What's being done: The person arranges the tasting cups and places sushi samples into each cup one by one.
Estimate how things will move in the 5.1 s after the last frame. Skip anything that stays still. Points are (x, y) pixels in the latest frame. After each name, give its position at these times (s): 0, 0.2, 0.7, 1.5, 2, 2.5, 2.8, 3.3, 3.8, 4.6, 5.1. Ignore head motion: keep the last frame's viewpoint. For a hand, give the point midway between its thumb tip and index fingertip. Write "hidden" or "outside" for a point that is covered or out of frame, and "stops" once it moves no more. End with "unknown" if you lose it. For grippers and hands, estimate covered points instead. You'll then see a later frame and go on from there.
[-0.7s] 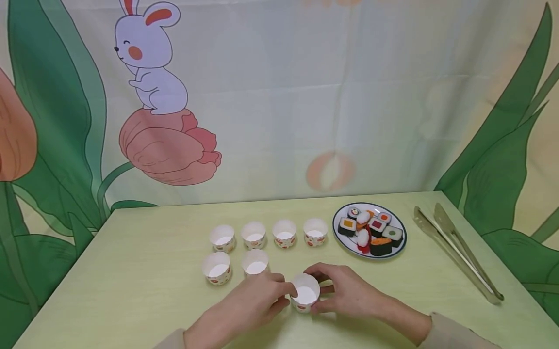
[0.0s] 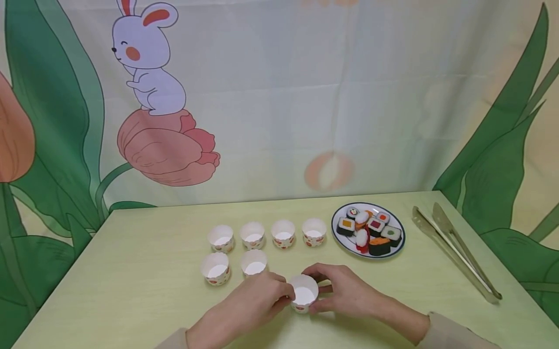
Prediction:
patterned paper cup: (304, 290) (304, 290) (304, 289) (307, 289) (308, 288) (308, 288) (307, 286) (305, 281) (299, 271) (292, 260) (290, 261)
left hand: (283, 287) (283, 286) (285, 285) (286, 284) (287, 282) (287, 283) (287, 282) (286, 277) (282, 268) (275, 260) (273, 260)

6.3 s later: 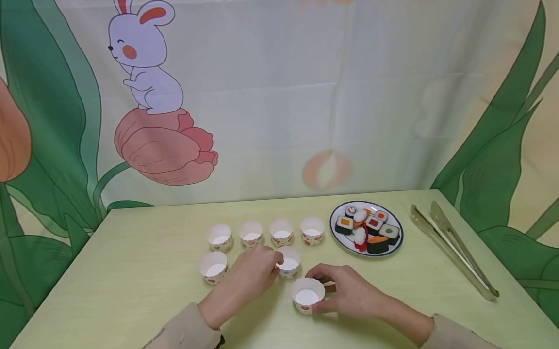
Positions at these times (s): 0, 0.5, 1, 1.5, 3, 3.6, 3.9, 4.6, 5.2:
patterned paper cup: (308, 296) (308, 294) (310, 284) (316, 271) (318, 260) stops
left hand: (272, 257) (271, 258) (271, 258) (271, 259) (264, 258) (256, 247) (247, 239) (225, 222) (216, 220)
right hand: (298, 281) (298, 280) (300, 270) (306, 260) (309, 250) (313, 250) (314, 250) (320, 248) (322, 246)

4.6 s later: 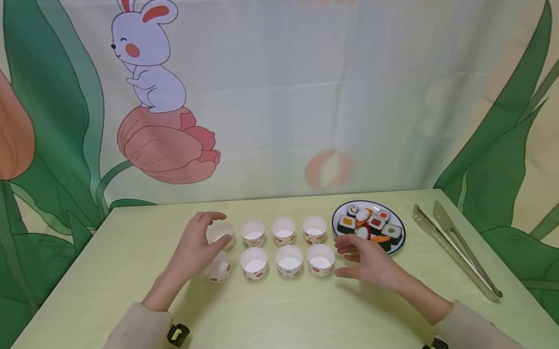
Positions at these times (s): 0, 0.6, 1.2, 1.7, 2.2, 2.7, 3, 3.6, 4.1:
right hand: (322, 247) (324, 246) (327, 244) (329, 243) (335, 239) (345, 236) (355, 230) (374, 224) (392, 221)

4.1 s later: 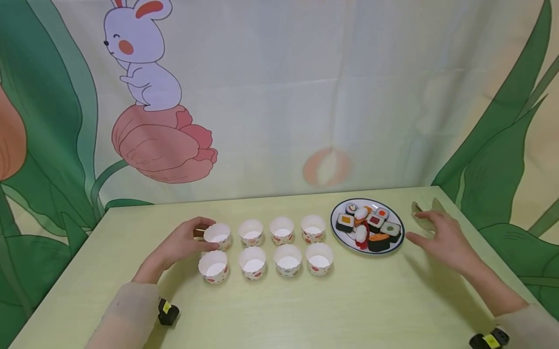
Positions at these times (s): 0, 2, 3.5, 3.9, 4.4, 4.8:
metal tongs: (453, 244) (457, 242) (443, 235) (435, 237) (428, 241) (426, 245)
right hand: (391, 219) (427, 233) (411, 226) (405, 231) (401, 238) (399, 241)

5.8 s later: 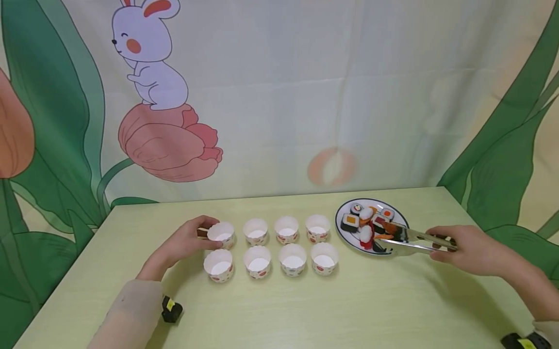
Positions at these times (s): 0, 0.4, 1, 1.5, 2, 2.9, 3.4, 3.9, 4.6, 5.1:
metal tongs: (434, 244) (430, 245) (428, 244) (426, 246) (428, 247) (432, 240) (421, 229) (405, 221) (378, 217) (361, 218)
orange-topped seaweed sushi: (383, 243) (383, 243) (383, 243) (382, 243) (382, 243) (383, 237) (374, 222) (359, 213) (332, 212) (315, 214)
right hand: (404, 238) (400, 240) (401, 241) (400, 240) (405, 245) (407, 237) (399, 225) (385, 218) (359, 217) (343, 216)

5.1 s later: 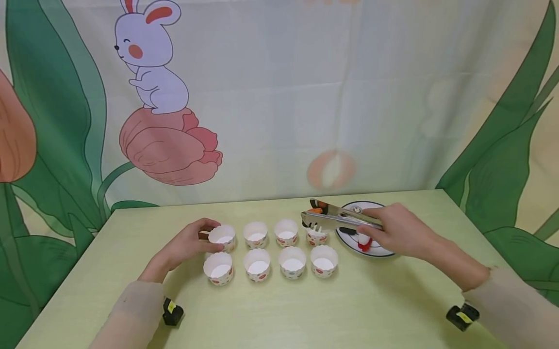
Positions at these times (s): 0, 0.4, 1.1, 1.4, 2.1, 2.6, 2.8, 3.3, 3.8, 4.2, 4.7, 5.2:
metal tongs: (360, 220) (349, 222) (331, 221) (322, 223) (299, 226) (286, 227) (282, 227) (275, 227) (267, 227) (264, 228) stops
orange-topped seaweed sushi: (314, 216) (304, 217) (287, 218) (280, 221) (258, 227) (247, 228) (244, 227) (237, 229) (231, 228) (228, 229) stops
right hand: (342, 219) (333, 221) (318, 217) (311, 219) (291, 224) (282, 227) (280, 227) (273, 229) (268, 228) (265, 230) (261, 230) (260, 231)

